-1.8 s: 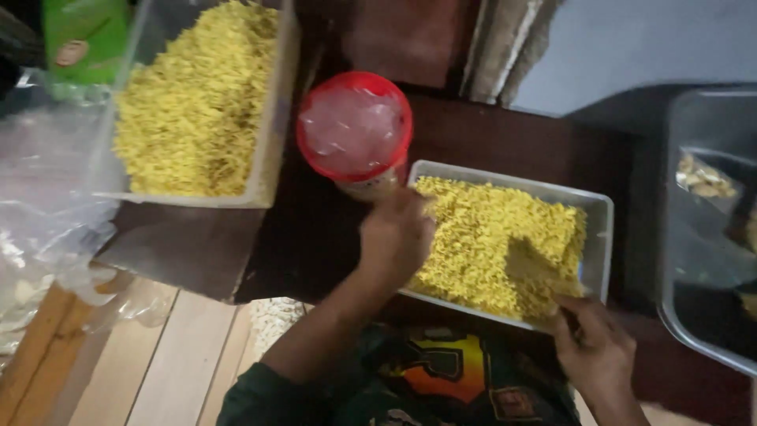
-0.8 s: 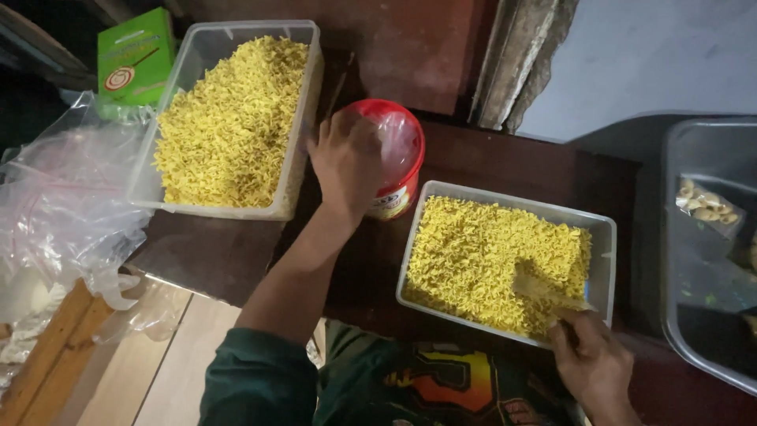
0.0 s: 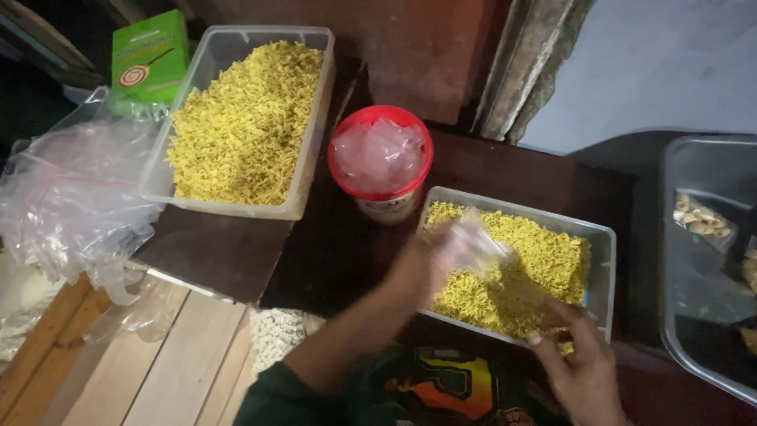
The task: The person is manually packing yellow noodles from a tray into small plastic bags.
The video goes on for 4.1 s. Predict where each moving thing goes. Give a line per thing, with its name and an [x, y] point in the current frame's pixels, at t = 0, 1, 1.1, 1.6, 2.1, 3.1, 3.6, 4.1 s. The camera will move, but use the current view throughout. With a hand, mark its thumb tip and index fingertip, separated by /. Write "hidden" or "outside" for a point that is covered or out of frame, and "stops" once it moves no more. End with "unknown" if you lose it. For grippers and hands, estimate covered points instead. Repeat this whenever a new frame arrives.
clear plastic scoop: [528, 296] [521, 294] [529, 289] [548, 297] [500, 290] [507, 299] stops
small clear zip bag: [470, 245] [476, 279] [487, 289] [516, 322] [536, 309] [545, 310] stops
small clear zip bag: hidden hidden hidden hidden [376, 147] [361, 91] [373, 132] [374, 121]
left hand: [464, 237]/[476, 227] [468, 267]/[468, 265] [487, 284]/[478, 281] [524, 316]/[506, 308] [391, 171]/[381, 146] [343, 117]/[364, 74] [366, 162]/[364, 134] [356, 128]/[366, 134]
right hand: [535, 341]/[549, 304] [526, 315]/[530, 295] [530, 312]/[536, 280] [519, 340]/[515, 330] [521, 332]/[512, 309] [543, 331]/[541, 315] stops

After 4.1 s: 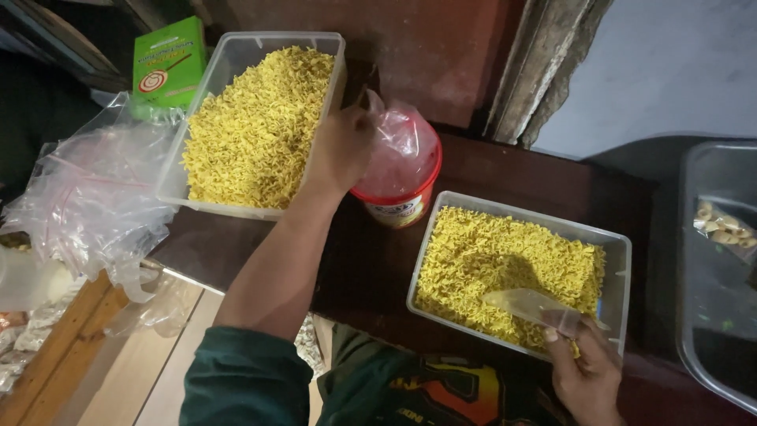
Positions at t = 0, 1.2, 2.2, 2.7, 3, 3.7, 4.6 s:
clear plastic scoop: [515, 303] [516, 292] [561, 302] [560, 302] [548, 302] [563, 333] [535, 299]
small clear zip bag: [554, 315] [558, 307] [522, 333] [476, 279] [471, 282] stops
small clear zip bag: [383, 116] [389, 98] hidden hidden hidden hidden hidden
left hand: [365, 123]/[375, 129] [375, 129]/[383, 107] [527, 343]/[540, 293] [503, 313]/[488, 251] [500, 310]/[482, 261] [498, 311]/[482, 251] [498, 310]/[475, 264]
right hand: [548, 332]/[548, 320] [555, 325]/[553, 312] [530, 352]/[525, 350] [589, 314]/[579, 301] [566, 323]/[572, 324] [596, 345]/[591, 332] [547, 300]/[553, 298]

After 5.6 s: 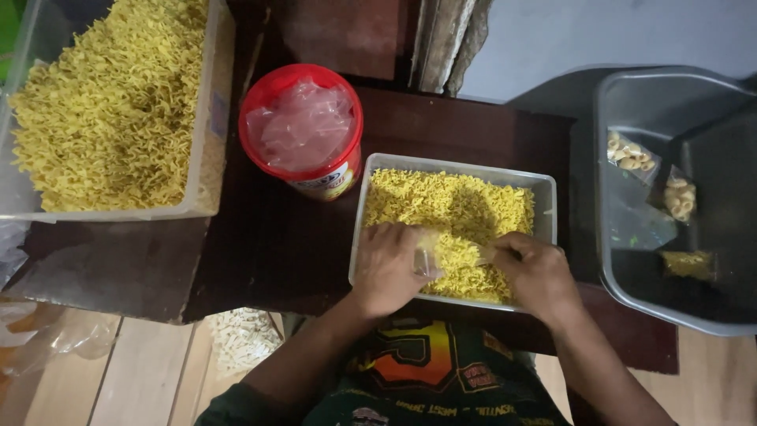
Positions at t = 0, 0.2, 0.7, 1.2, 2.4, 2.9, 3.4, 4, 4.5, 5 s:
clear plastic scoop: [459, 251] [451, 258] [480, 239] [469, 251] [474, 252] [468, 250] [445, 252] [495, 255] [484, 254] [452, 270]
small clear zip bag: [425, 256] [431, 258] [426, 256] [423, 253] [413, 245] [419, 248] [426, 256] [421, 249] [418, 248] [405, 244]
left hand: [444, 268]/[424, 237] [438, 274]/[428, 237] [441, 268]/[424, 232] [438, 264]/[422, 230] [443, 259]/[411, 223] [439, 261]/[416, 224] [441, 270]/[424, 237] [443, 263]/[420, 225] [441, 257]/[418, 223] [426, 254]/[401, 215]
right hand: [490, 252]/[484, 244] [470, 257]/[471, 250] [502, 273]/[511, 276] [489, 258]/[484, 249] [479, 266]/[477, 255] [502, 255]/[490, 246] [469, 254]/[463, 244] [515, 259]/[521, 263] [505, 260]/[500, 253] [469, 274]/[464, 278]

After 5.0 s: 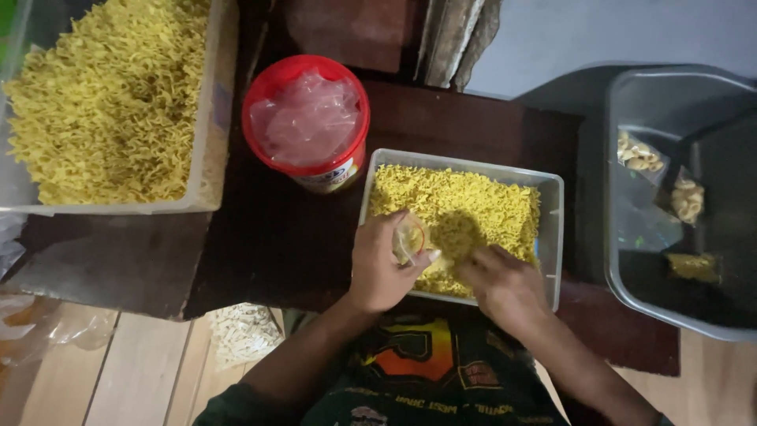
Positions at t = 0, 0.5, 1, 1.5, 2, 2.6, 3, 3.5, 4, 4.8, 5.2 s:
clear plastic scoop: [455, 266] [511, 194] [517, 199] [500, 221] [506, 253] [495, 253] [490, 258] [480, 257] [448, 251] [439, 259] [487, 240]
small clear zip bag: [409, 239] [407, 239] [404, 239] [409, 241] [413, 242] [417, 243] [419, 244] [424, 248] [427, 252] [423, 262] [398, 243]
left hand: [430, 250]/[406, 210] [434, 251]/[407, 212] [433, 250]/[405, 212] [433, 253]/[409, 215] [438, 256]/[413, 216] [441, 254]/[422, 215] [443, 255]/[421, 217] [438, 261]/[424, 224] [438, 268]/[428, 231] [437, 285]/[432, 239] [417, 254]/[415, 219]
right hand: [473, 270]/[468, 274] [536, 201]/[526, 198] [544, 220]/[532, 207] [529, 243]/[515, 227] [522, 271]/[525, 264] [517, 267]/[509, 261] [508, 273]/[498, 258] [509, 273]/[499, 261] [479, 255]/[470, 249] [457, 270]/[446, 271] [532, 246]/[522, 249]

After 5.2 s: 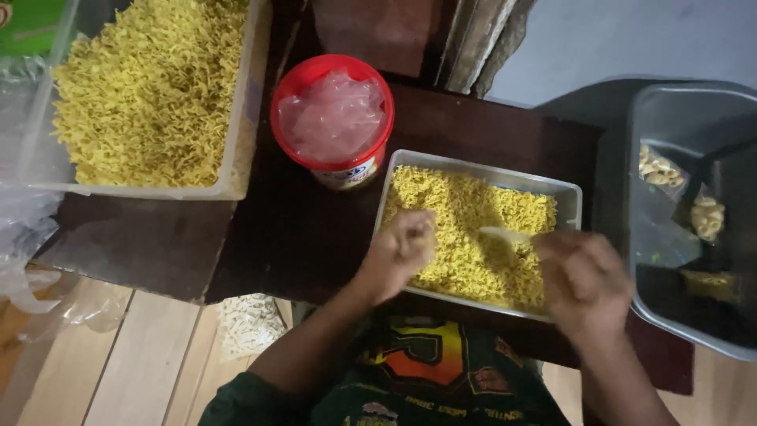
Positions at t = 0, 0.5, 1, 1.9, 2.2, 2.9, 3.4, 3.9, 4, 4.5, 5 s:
clear plastic scoop: [506, 238] [515, 255] [503, 258] [462, 256] [464, 254] [510, 233] [505, 260] [493, 251] [497, 251] [472, 258] [466, 256]
small clear zip bag: [416, 238] [397, 232] [427, 234] [450, 258] [447, 257] [427, 242] [405, 234] [426, 240] [440, 246] [459, 259] [448, 253]
left hand: [435, 248]/[434, 214] [386, 221]/[411, 195] [455, 258]/[438, 207] [462, 267]/[451, 232] [455, 269]/[447, 234] [459, 260]/[444, 220] [406, 234]/[419, 207] [454, 265]/[442, 222] [467, 272]/[450, 228] [471, 279]/[458, 238] [468, 266]/[455, 234]
right hand: [552, 246]/[543, 248] [553, 270]/[543, 259] [517, 274]/[509, 262] [481, 262]/[467, 261] [491, 265]/[485, 253] [548, 248]/[548, 260] [513, 267]/[512, 260] [527, 269]/[519, 257] [533, 267]/[524, 256] [492, 261]/[485, 259] [490, 264]/[485, 266]

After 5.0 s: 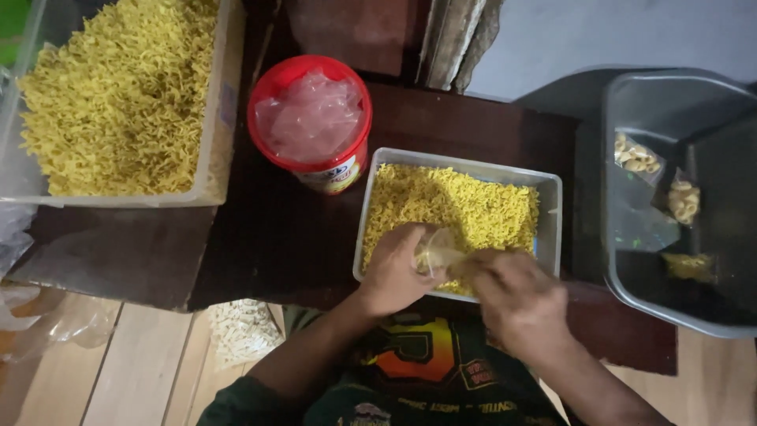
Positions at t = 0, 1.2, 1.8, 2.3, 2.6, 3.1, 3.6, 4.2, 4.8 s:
clear plastic scoop: [448, 257] [485, 250] [488, 254] [455, 258] [467, 247] [476, 247] hidden hidden hidden
small clear zip bag: [433, 254] [401, 232] [439, 253] [441, 255] [428, 252] [440, 262] [465, 269] [465, 274] [466, 277]
left hand: [453, 267]/[439, 236] [418, 241]/[415, 210] [455, 270]/[445, 227] [458, 268]/[447, 229] [447, 266]/[432, 223] [442, 274]/[447, 235] [454, 247]/[454, 253] [458, 258]/[458, 260] [454, 256]/[454, 266]
right hand: [473, 263]/[468, 266] [498, 267]/[494, 257] [528, 263]/[519, 255] [484, 265]/[475, 262] [520, 265]/[501, 256] [483, 280]/[487, 253] [478, 258]/[481, 262] [482, 260]/[484, 262] [483, 269]/[488, 272]

